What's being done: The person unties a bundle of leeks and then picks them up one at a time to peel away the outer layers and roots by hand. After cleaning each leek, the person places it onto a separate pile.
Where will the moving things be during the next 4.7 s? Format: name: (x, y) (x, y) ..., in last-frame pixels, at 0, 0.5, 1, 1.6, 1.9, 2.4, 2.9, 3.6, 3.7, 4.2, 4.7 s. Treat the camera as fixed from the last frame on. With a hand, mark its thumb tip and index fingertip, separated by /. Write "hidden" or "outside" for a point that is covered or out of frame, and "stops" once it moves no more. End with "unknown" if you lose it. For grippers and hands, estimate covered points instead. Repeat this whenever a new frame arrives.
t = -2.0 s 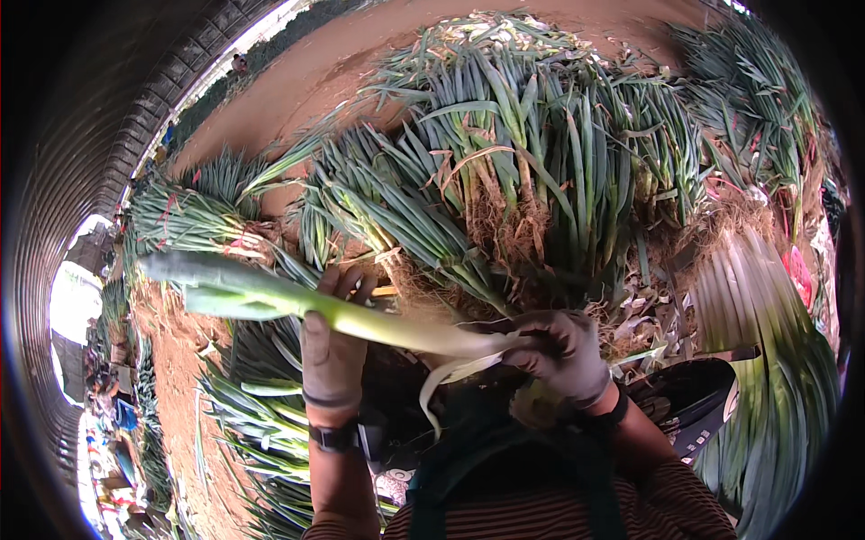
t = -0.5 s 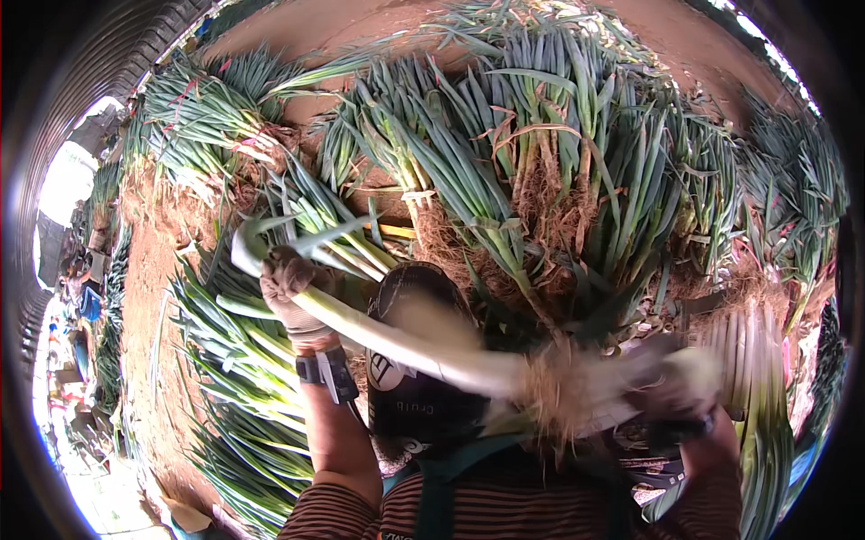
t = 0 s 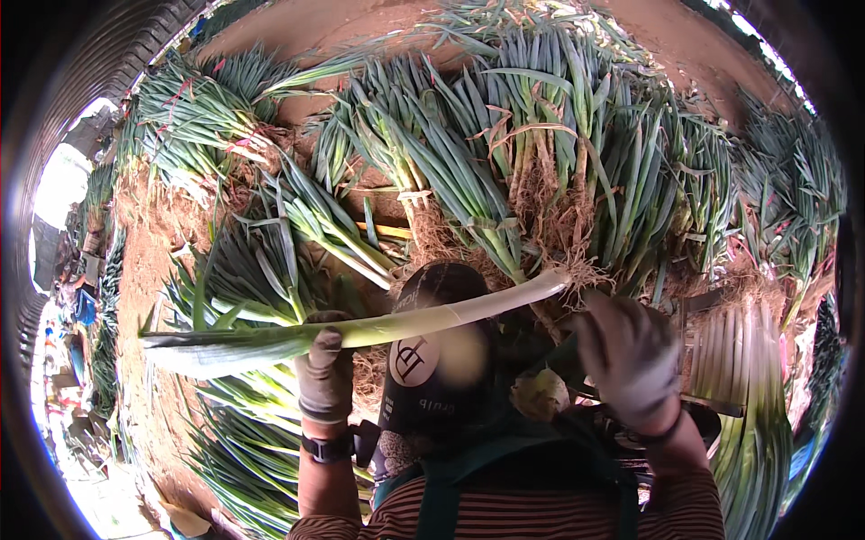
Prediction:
leek with long white stalk: (331, 336) (357, 360) (383, 376) (196, 273) (224, 356) hidden hidden hidden hidden hidden hidden
thick leek with green leaves: (492, 229) (492, 229) (492, 229) (492, 229) (495, 228) (498, 178) (419, 121) (461, 145) (438, 134) (419, 115) (502, 108)
left hand: (326, 332)/(337, 316) (376, 359)/(368, 339) (399, 393)/(368, 367) (170, 279)/(183, 274) (199, 323)/(208, 325) (232, 264)/(238, 258) (472, 242)/(467, 224) (529, 335)/(519, 314) (515, 293)/(505, 272) (501, 262)/(498, 237) (546, 262)/(554, 239)
right hand: (575, 327)/(595, 300) (455, 226)/(477, 225) (518, 303)/(529, 286) (610, 305)/(619, 303) (549, 318)/(560, 316) (523, 285)/(535, 286) (545, 321)/(556, 322) (600, 346)/(591, 336) (581, 363)/(581, 348) (603, 383)/(561, 377) (599, 376)/(567, 356)

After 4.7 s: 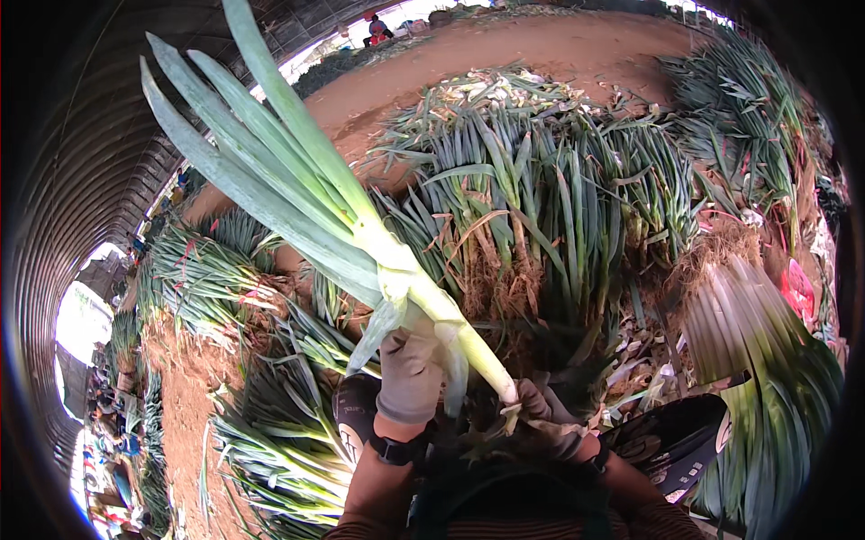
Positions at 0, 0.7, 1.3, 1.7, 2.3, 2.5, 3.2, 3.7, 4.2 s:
thick leek with green leaves: (381, 250) (365, 248) (369, 249) (358, 271) (392, 238) (395, 242) (385, 254) (386, 268) (362, 312)
left hand: (448, 339)/(449, 322) (465, 323)/(469, 328) (441, 312)/(467, 310) (444, 322)/(451, 296) (420, 304)/(450, 265) (445, 313)/(465, 278) (403, 300)/(405, 284) (424, 306)/(419, 289) (443, 330)/(446, 333)
right hand: (520, 409)/(503, 402) (555, 376)/(544, 371) (549, 375)/(546, 374) (537, 377)/(534, 378) (541, 375)/(526, 381) (537, 374)/(521, 380) (528, 381)/(508, 399) (515, 392)/(499, 412) (524, 400)/(506, 422)

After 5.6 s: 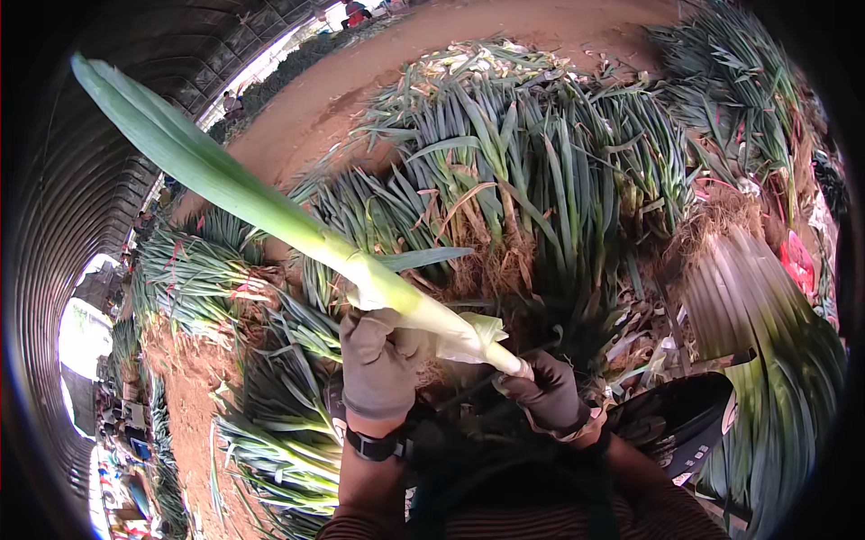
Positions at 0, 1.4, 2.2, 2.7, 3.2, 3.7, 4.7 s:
thick leek with green leaves: (345, 259) (321, 308) (318, 346) (304, 352) (299, 361) (309, 377) (329, 376)
left hand: (386, 318)/(393, 299) (437, 336)/(443, 315) (322, 330)/(327, 331) (296, 337)/(302, 339) (283, 348)/(291, 349) (286, 361)/(289, 364) (293, 354)/(296, 363)
right hand: (506, 383)/(508, 370) (509, 391)/(518, 369) (471, 404)/(455, 388) (448, 377)/(428, 353) (445, 424)/(459, 428) (666, 459)/(671, 441) (557, 417)/(544, 376)

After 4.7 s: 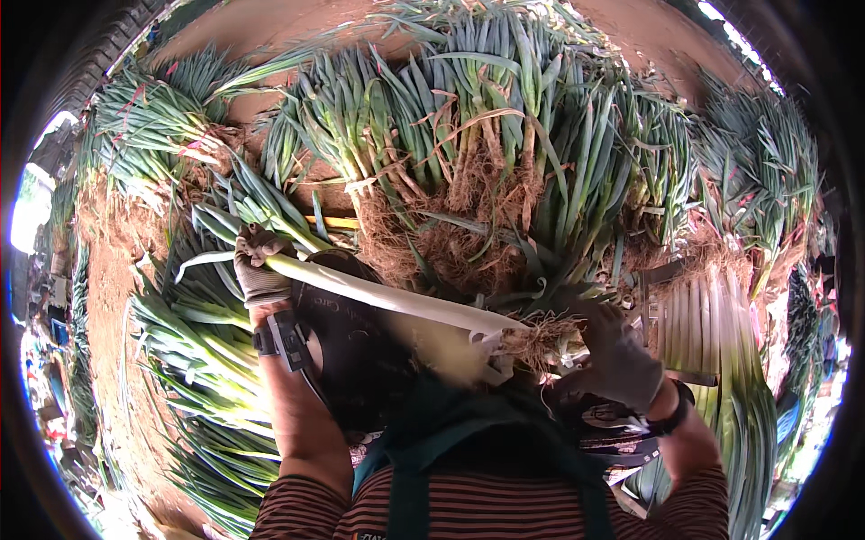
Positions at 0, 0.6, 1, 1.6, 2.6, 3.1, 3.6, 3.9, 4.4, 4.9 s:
thick leek with green leaves: (284, 265) (254, 280) (250, 321) (268, 341) (304, 371) (321, 379) (304, 375) (325, 387) (340, 408) (319, 415)
left hand: (245, 227)/(247, 239) (213, 271)/(219, 286) (243, 307)/(256, 296) (286, 346)/(273, 321) (328, 364)/(308, 354) (360, 393)/(322, 378) (313, 393)/(289, 385) (295, 430)/(315, 417) (317, 458)/(326, 455) (295, 461)/(299, 465)
right hand: (555, 381)/(550, 332) (650, 393)/(617, 383) (504, 293)/(510, 261) (431, 332)/(432, 306) (417, 304)/(416, 280) (439, 303)/(442, 295) (539, 267)/(549, 259) (426, 337)/(418, 317) (480, 242)/(484, 239) (515, 286)/(513, 250)

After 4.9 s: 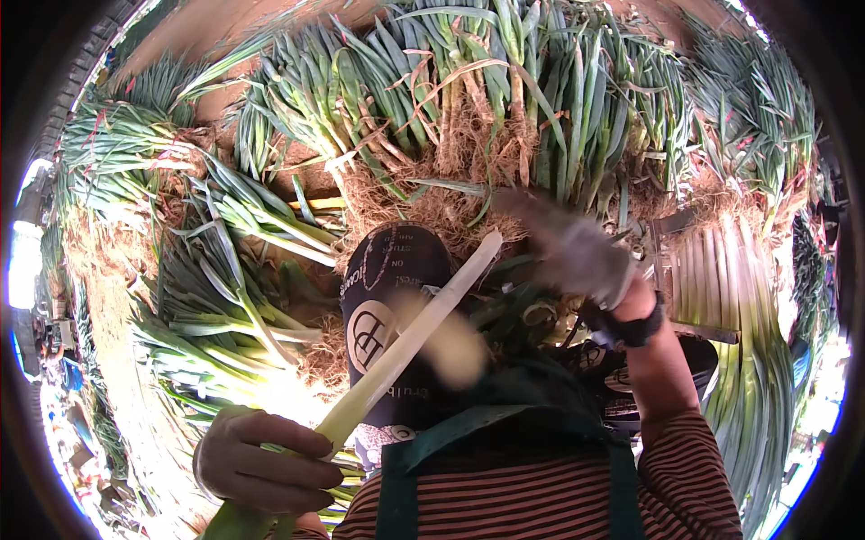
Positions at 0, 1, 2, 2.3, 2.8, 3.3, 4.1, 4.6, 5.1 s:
thick leek with green leaves: (331, 432) (304, 374) (358, 408) (376, 416) (356, 428) (319, 393) (262, 236) (257, 217) (257, 217)
leek with broad fanned leaves: hidden hidden hidden hidden hidden (466, 50) (397, 16) outside outside
left hand: (315, 486)/(321, 488) (336, 410)/(305, 402) (339, 484)/(341, 471) (366, 484)/(365, 482) (331, 509)/(328, 496) (275, 382)/(284, 375) (254, 250)/(260, 251) (277, 228)/(282, 228) (362, 104)/(383, 116)
right hand: (525, 251)/(519, 212) (436, 289)/(427, 272) (465, 297)/(458, 288) (468, 293)/(464, 286) (584, 195)/(589, 198) (547, 237)/(548, 234) (478, 135)/(486, 135) (463, 118)/(474, 121) (489, 238)/(481, 217)

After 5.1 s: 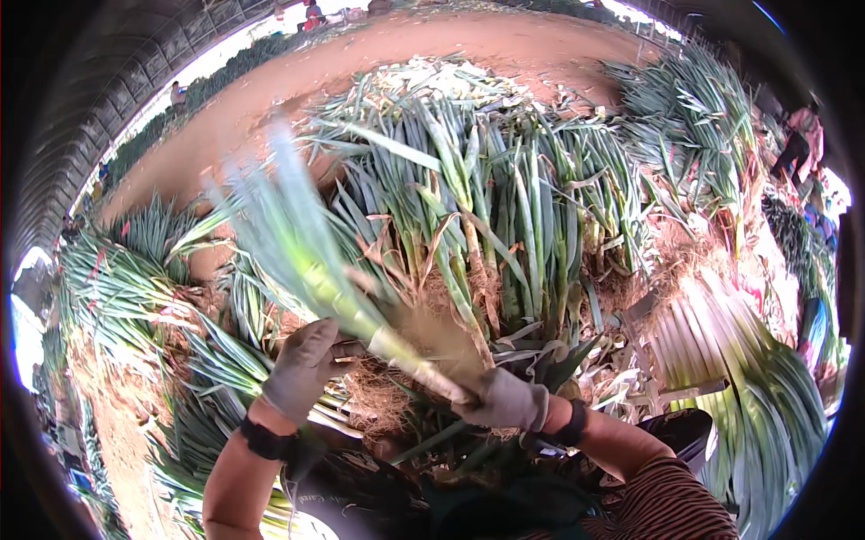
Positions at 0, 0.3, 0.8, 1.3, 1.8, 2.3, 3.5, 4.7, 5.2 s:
leek with broad fanned leaves: (338, 300) (324, 397) (420, 470) (184, 498) (359, 477) (357, 522) (440, 476) (498, 469) (392, 482)
slender unpeeled leek with roots: (446, 270) (449, 280) (459, 281) (446, 284) (482, 305) stops
left hand: (328, 322)/(349, 321) (332, 397)/(334, 384) (416, 446)/(401, 416) (190, 526)/(165, 470) (367, 438)/(345, 406) (333, 441)/(314, 388) (370, 396)/(400, 381) (452, 417)/(452, 399) (324, 398)/(338, 348)
right hand: (460, 401)/(450, 387) (478, 401)/(476, 403) (476, 403)/(468, 397) (517, 369)/(524, 362) (417, 426)/(407, 433) (505, 427)/(487, 393) (501, 441)/(481, 446) (516, 426)/(516, 393) (476, 392)/(495, 349)

